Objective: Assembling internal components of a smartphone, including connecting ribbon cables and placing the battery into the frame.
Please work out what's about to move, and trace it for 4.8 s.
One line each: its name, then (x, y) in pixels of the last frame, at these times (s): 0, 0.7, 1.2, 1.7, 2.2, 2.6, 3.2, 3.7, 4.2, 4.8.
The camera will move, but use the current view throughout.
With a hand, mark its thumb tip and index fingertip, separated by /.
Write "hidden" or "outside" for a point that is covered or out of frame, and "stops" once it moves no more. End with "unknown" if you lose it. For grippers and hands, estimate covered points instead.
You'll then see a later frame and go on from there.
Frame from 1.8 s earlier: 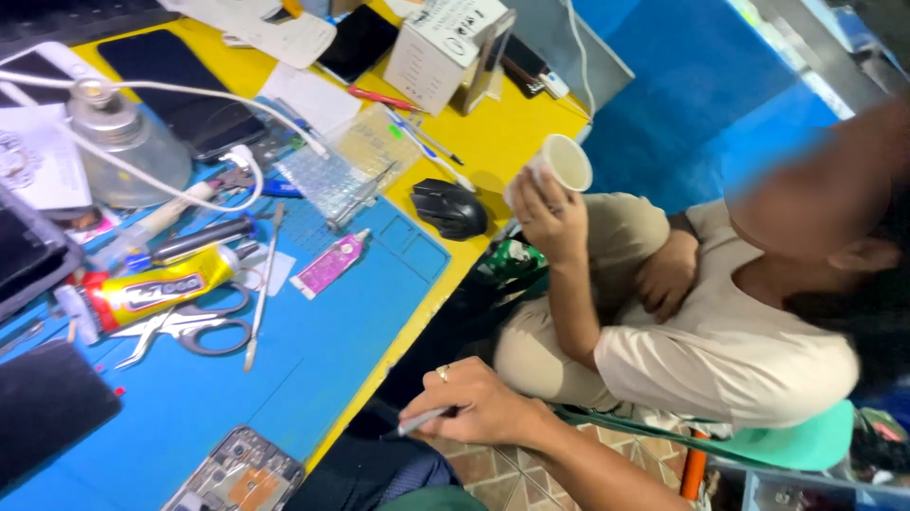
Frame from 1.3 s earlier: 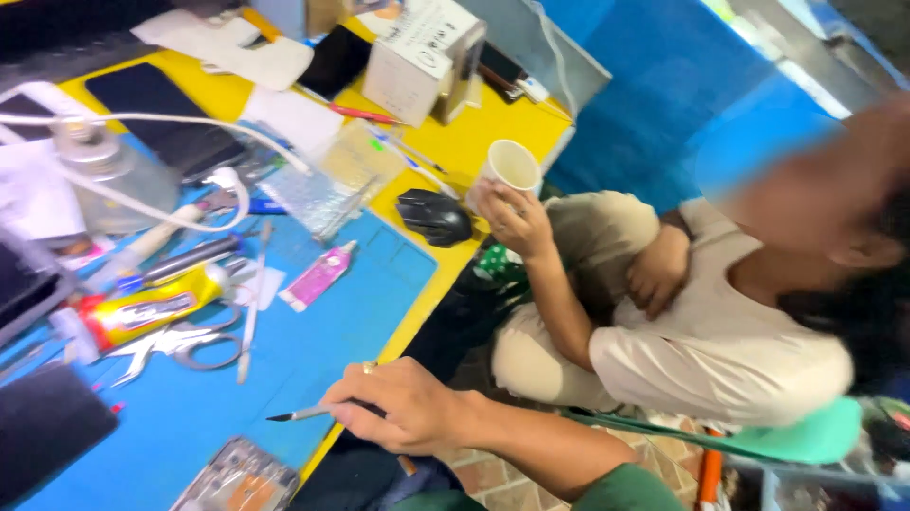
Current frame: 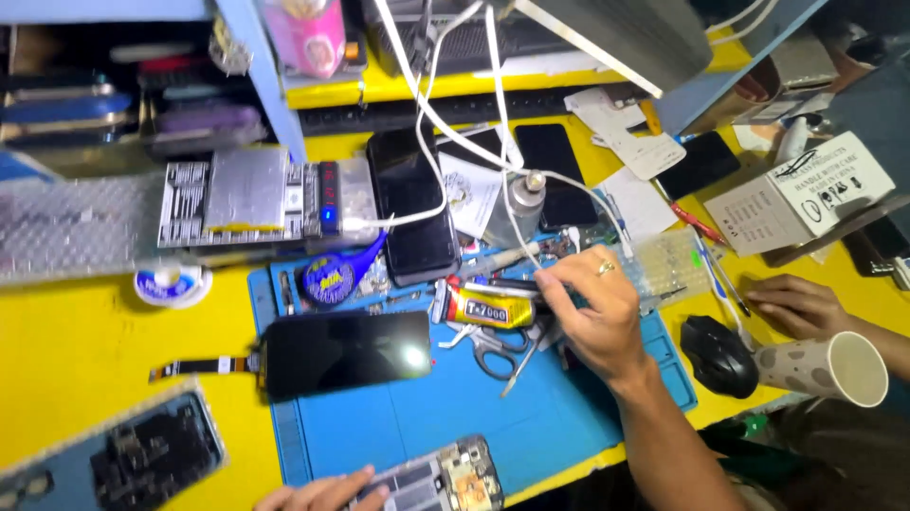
open smartphone frame with motherboard: (429, 484) (415, 490) (382, 442) (399, 289) (384, 374) (432, 435) (393, 451) (405, 448) stops
white USB charging cable: (434, 170) (434, 170) (434, 170) (434, 170) (434, 170) (434, 170) (434, 170) (434, 170) (434, 170) (403, 131)
left hand: outside/(387, 473) outside/(378, 472) (369, 501)/(314, 451) (347, 377)/(312, 290) (294, 349)/(323, 381) (263, 346)/(271, 333) (157, 328)/(161, 333) (161, 327)/(158, 326) (150, 328)/(150, 325) (241, 265)/(238, 247)
right hand: (538, 271)/(540, 278) (752, 296)/(745, 281) (524, 371)/(523, 340) (399, 320)/(396, 267) (386, 389)/(368, 347) (410, 449)/(377, 414) (370, 473)/(340, 428) (432, 327)/(415, 310) (471, 272)/(466, 263) (348, 237)/(349, 219)

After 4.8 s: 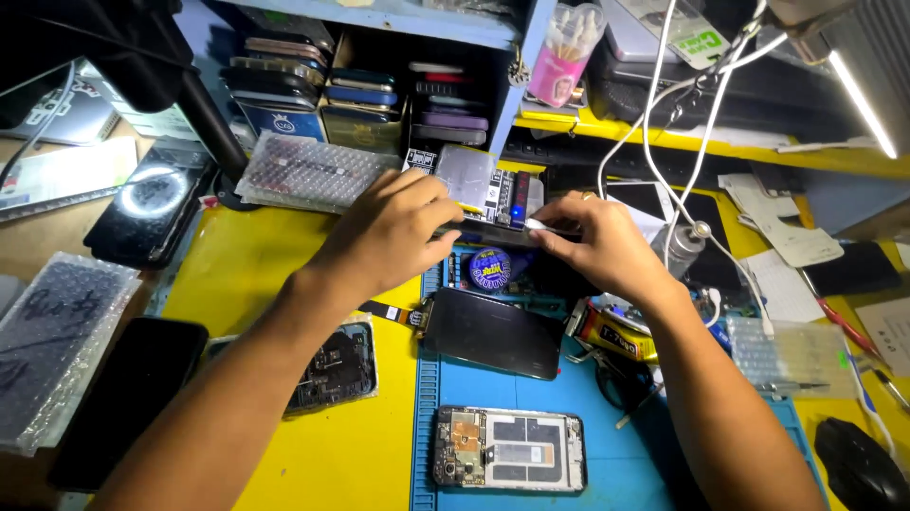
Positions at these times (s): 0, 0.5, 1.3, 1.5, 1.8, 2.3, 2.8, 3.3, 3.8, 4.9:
silver phone battery with yellow edges: (466, 176) (466, 176) (480, 166) (483, 165) (481, 167) (476, 167) (471, 169) (469, 178) hidden (564, 432)
left hand: (453, 238)/(458, 222) (468, 226)/(493, 194) (476, 201)/(471, 218) (479, 201)/(472, 221) (478, 203)/(475, 219) (476, 228)/(479, 206) (463, 227)/(488, 183) (465, 213)/(488, 181) (455, 179)/(485, 161) (487, 457)/(489, 409)
right hand: (534, 240)/(535, 227) (531, 235)/(533, 229) (547, 243)/(544, 227) (537, 241)/(535, 222) (528, 242)/(528, 218) (526, 239)/(530, 218) (520, 236)/(523, 199) (519, 229)/(522, 194) (520, 228)/(533, 187) (583, 428)/(571, 404)

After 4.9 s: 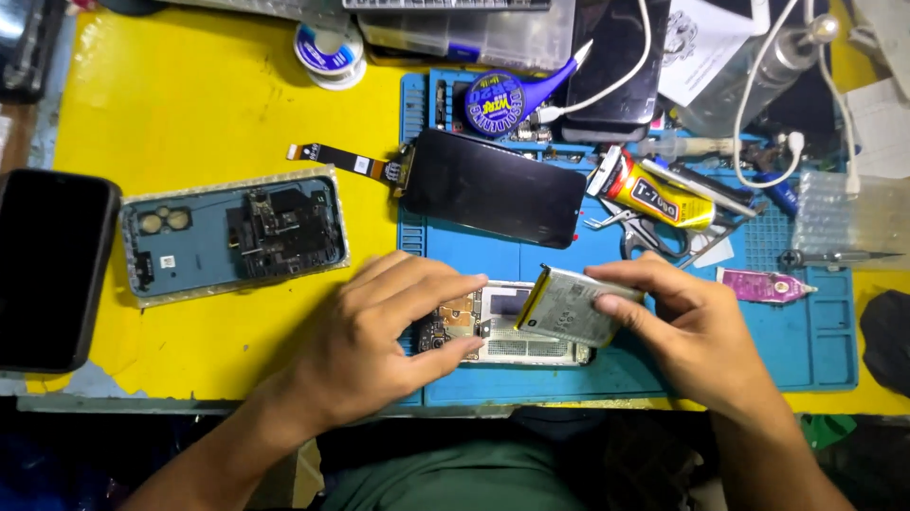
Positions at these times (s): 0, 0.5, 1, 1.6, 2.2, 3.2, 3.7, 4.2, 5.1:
open smartphone frame with motherboard: (500, 324) (501, 326) (498, 327) (498, 329) (498, 328) (530, 336) (526, 320) (516, 318) (510, 317)
silver phone battery with yellow edges: (576, 308) (538, 328) (537, 331) (538, 336) (535, 333) (543, 366) (553, 325) (543, 324) (536, 314)
left hand: (479, 339)/(482, 284) (464, 357)/(464, 275) (463, 355)/(460, 274) (462, 355)/(459, 272) (461, 356)/(457, 272) (504, 365)/(505, 339) (357, 337)/(357, 310) (410, 364)/(409, 342) (392, 342)/(391, 330)
right hand: (601, 304)/(588, 276) (558, 302)/(535, 280) (554, 308)/(531, 278) (552, 316)/(527, 277) (547, 320)/(531, 275) (554, 347)/(546, 325) (531, 317)/(511, 287) (512, 297)/(499, 265) (483, 250)/(476, 129)

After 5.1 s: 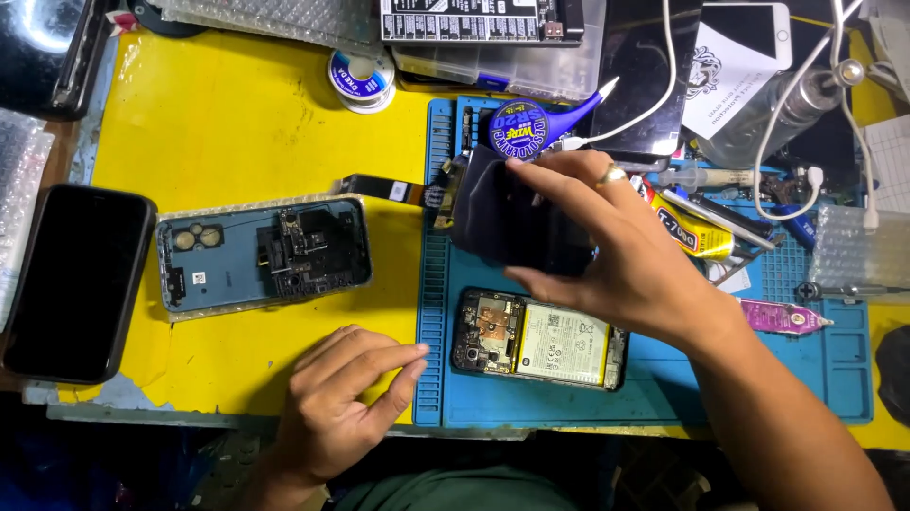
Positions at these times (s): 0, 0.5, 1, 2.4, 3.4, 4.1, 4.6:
open smartphone frame with motherboard: (539, 339) (539, 339) (539, 339) (539, 339) (540, 333) (559, 340) (562, 330)
black display panel with ribbon cable: (523, 216) (641, 359) (674, 363) (663, 337) (684, 359) (738, 393) (758, 395)
left hand: (424, 366)/(423, 354) (416, 318)/(454, 296) (497, 357)/(505, 325) (494, 357)/(488, 346) (498, 332)/(526, 319) (505, 294)/(511, 320) (546, 316)/(541, 313)
right hand: (514, 279)/(515, 166) (638, 398)/(638, 330) (676, 403)/(657, 347) (531, 350)/(520, 327) (639, 404)/(640, 328) (721, 437)/(769, 354) (734, 438)/(790, 358)

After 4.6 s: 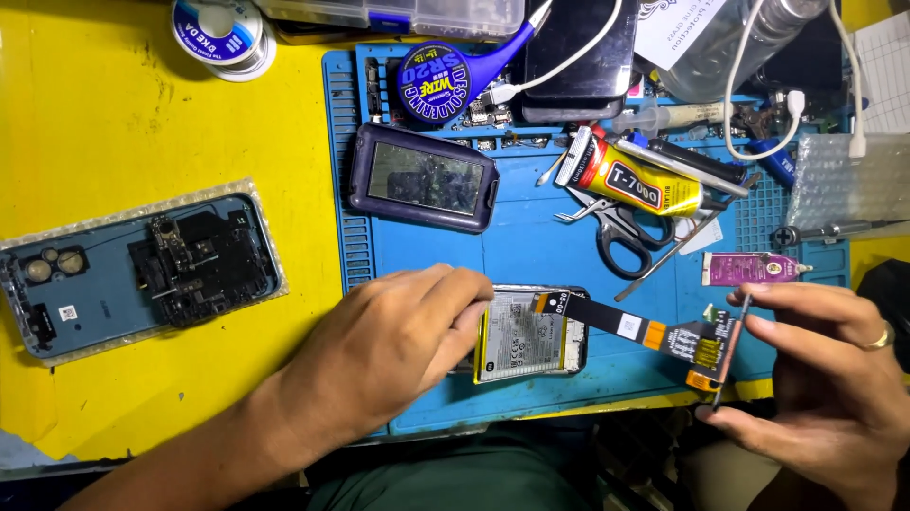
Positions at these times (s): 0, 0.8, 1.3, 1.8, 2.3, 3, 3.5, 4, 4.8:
silver phone battery with yellow edges: (522, 335) (418, 267) (522, 341) (513, 335) (518, 332) (524, 333) (523, 334) (520, 322) (520, 322)
black display panel with ribbon cable: (729, 355) (751, 385) (767, 398) (754, 394) (754, 393) (745, 394) (748, 394) (682, 383) (662, 356)
left hand: (480, 311)/(474, 308) (365, 272)/(374, 230) (489, 321)/(503, 304) (483, 314)/(488, 293) (490, 311)/(496, 287) (495, 316)/(495, 291) (490, 318)/(493, 300) (476, 347)/(495, 320) (463, 355)/(476, 311)
right hand: (702, 412)/(762, 323) (711, 448)/(782, 349) (726, 469)/(809, 371) (712, 471)/(789, 373) (704, 465)/(786, 369) (705, 464)/(779, 366) (704, 471)/(779, 364) (665, 445)/(712, 352) (640, 405)/(639, 332)

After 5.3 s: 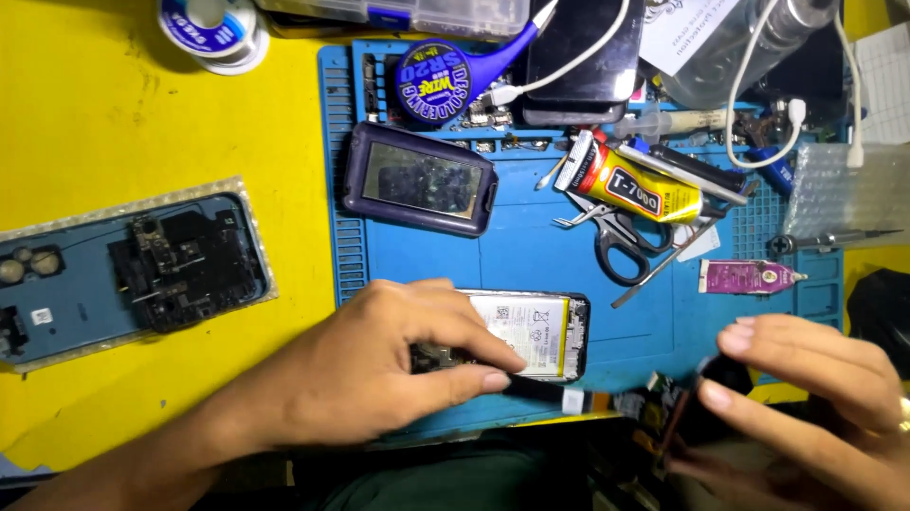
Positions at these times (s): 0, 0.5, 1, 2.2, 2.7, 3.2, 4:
black display panel with ribbon cable: (704, 409) (658, 349) (640, 330) (603, 322) stops
left hand: (501, 382)/(523, 368) (461, 359)/(477, 346) (459, 356)/(484, 333) (408, 365)/(431, 345) (411, 374)/(431, 360) (409, 374)/(425, 366) (393, 376)/(420, 365)
right hand: (671, 457)/(704, 378) (612, 387)/(609, 320) (485, 376)/(474, 355) (477, 373)/(444, 347) (472, 367)/(444, 348) (460, 362)/(440, 352) (474, 367)/(449, 346)

